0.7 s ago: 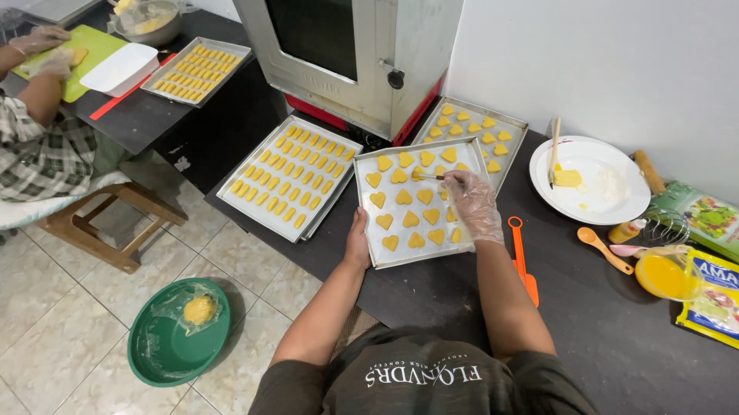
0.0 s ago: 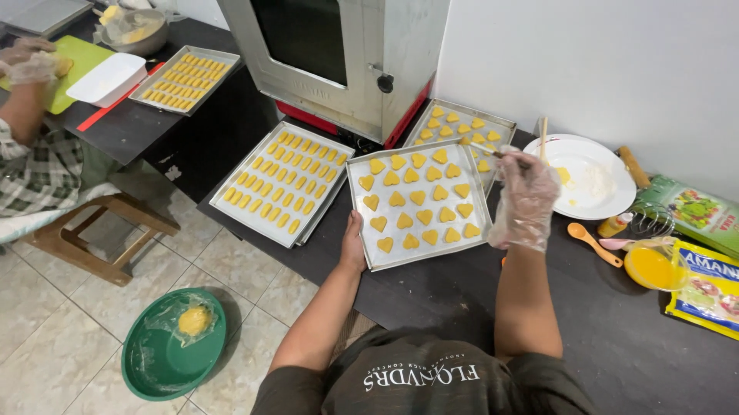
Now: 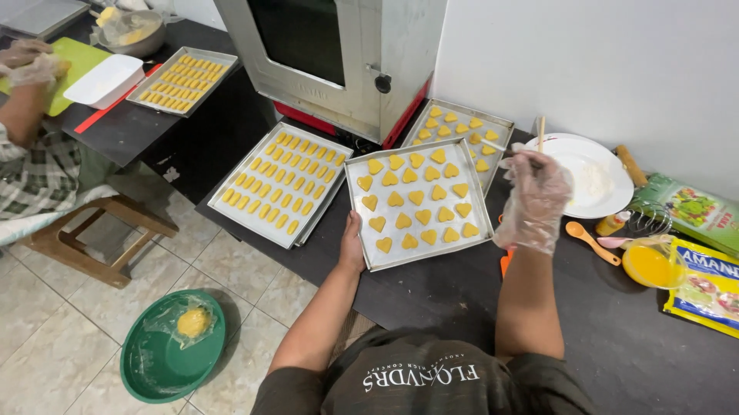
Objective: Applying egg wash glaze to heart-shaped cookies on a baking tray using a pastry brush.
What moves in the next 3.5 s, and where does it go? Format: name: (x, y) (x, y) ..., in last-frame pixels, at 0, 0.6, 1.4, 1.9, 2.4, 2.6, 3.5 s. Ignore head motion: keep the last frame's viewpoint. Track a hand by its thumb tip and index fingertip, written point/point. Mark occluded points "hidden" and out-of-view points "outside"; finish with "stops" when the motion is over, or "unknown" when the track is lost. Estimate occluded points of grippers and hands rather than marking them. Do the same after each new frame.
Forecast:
small pastry brush: (503, 151) outside (688, 262) (682, 261) (694, 259) (690, 262) (685, 257)
right hand: (514, 155)/(519, 153) outside (711, 251)/(711, 265) (699, 249)/(700, 259) (714, 253)/(707, 258) (706, 250)/(709, 264) (712, 245)/(726, 262)

